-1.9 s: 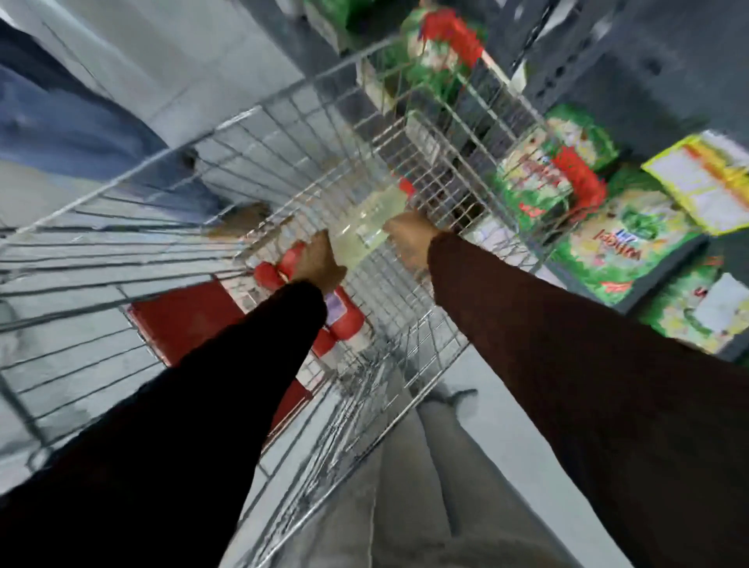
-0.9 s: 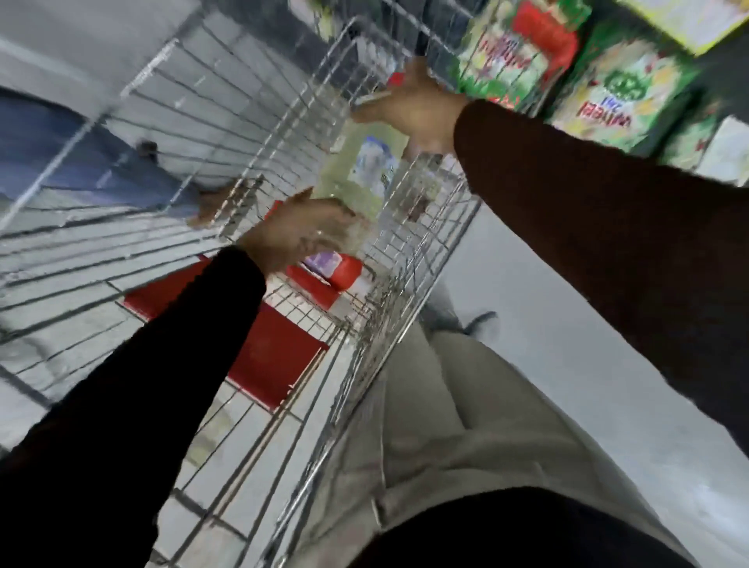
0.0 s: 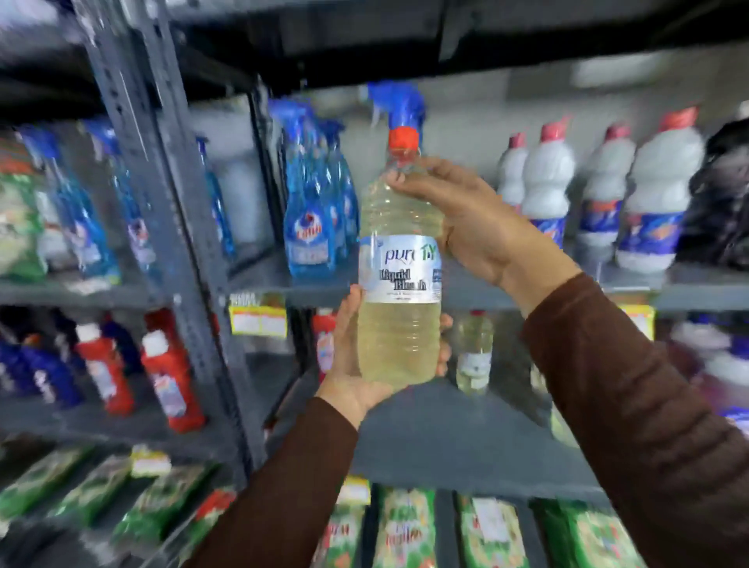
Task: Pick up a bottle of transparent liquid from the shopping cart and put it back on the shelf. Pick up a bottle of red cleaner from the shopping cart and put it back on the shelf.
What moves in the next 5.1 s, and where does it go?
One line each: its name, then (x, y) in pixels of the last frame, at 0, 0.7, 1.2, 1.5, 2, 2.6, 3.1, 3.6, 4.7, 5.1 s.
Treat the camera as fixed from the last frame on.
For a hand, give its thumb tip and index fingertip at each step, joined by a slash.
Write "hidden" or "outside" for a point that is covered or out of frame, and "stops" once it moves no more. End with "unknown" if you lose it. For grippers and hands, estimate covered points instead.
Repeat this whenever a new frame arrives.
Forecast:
clear bleach bottle with red cap: (400, 272) (471, 204) (471, 414) (475, 406) (465, 386) (475, 371) hidden hidden hidden (465, 378)
red Harpic cleaner bottle: outside outside outside outside outside outside outside outside outside (268, 443)
left hand: (377, 296)/(440, 310) (449, 212)/(520, 228) unknown
right hand: (391, 190)/(385, 179) (468, 105)/(471, 67) (474, 409)/(468, 355) (476, 407)/(472, 358) (471, 383)/(472, 343) (458, 403)/(473, 373) outside outside outside (298, 493)/(301, 456)

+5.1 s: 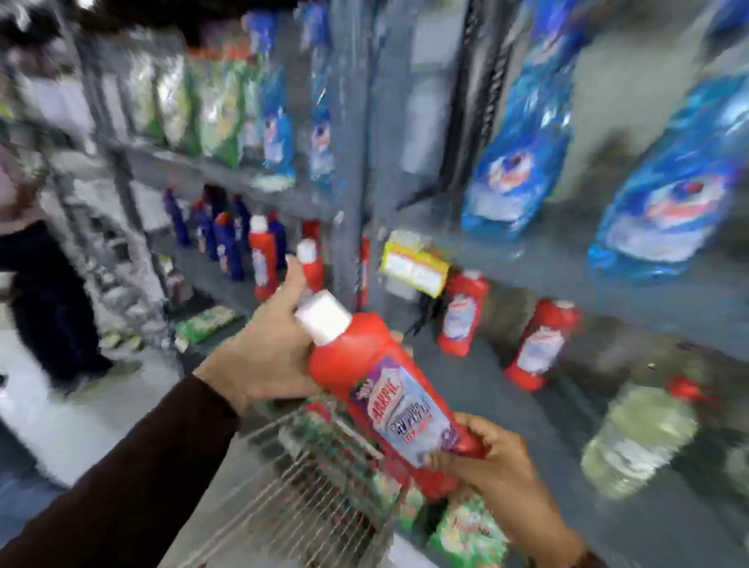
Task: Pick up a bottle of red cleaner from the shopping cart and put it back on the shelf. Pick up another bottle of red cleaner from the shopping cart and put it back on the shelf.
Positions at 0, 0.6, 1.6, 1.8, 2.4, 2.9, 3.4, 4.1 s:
red Harpic cleaner bottle: (392, 401) outside (537, 402) (534, 392) (534, 371) (531, 368) hidden hidden
right hand: (421, 485)/(428, 438) outside (505, 467)/(510, 430) (506, 443)/(516, 416) (508, 417)/(519, 395) (413, 509)/(412, 487) outside outside

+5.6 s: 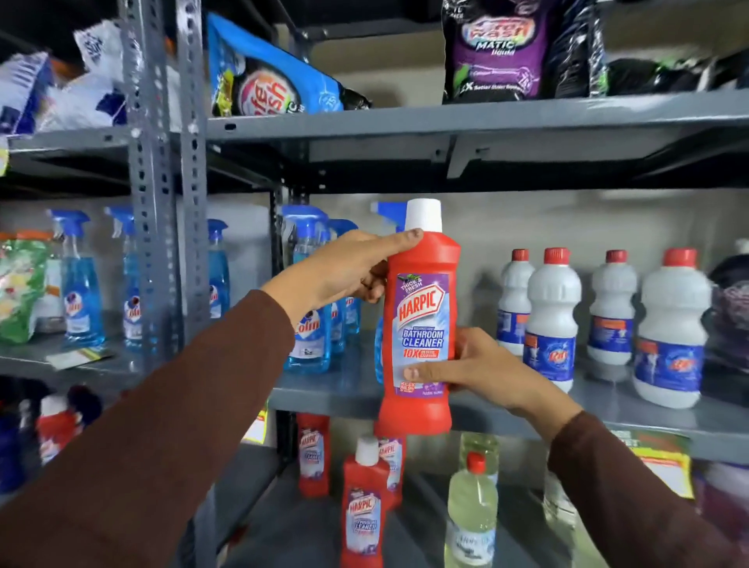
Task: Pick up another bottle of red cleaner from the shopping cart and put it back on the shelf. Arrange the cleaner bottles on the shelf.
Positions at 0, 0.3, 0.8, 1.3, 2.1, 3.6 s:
red Harpic cleaner bottle: (418, 326) (378, 418) (279, 524) (272, 497) (296, 501) (291, 499)
left hand: (419, 237)/(410, 275) (379, 340)/(370, 366) (274, 480)/(283, 487) (247, 524)/(265, 542) (273, 546)/(276, 556) outside
right hand: (412, 375)/(403, 348) (373, 473)/(365, 450) outside/(274, 556) (274, 553)/(286, 524) outside/(313, 537) outside

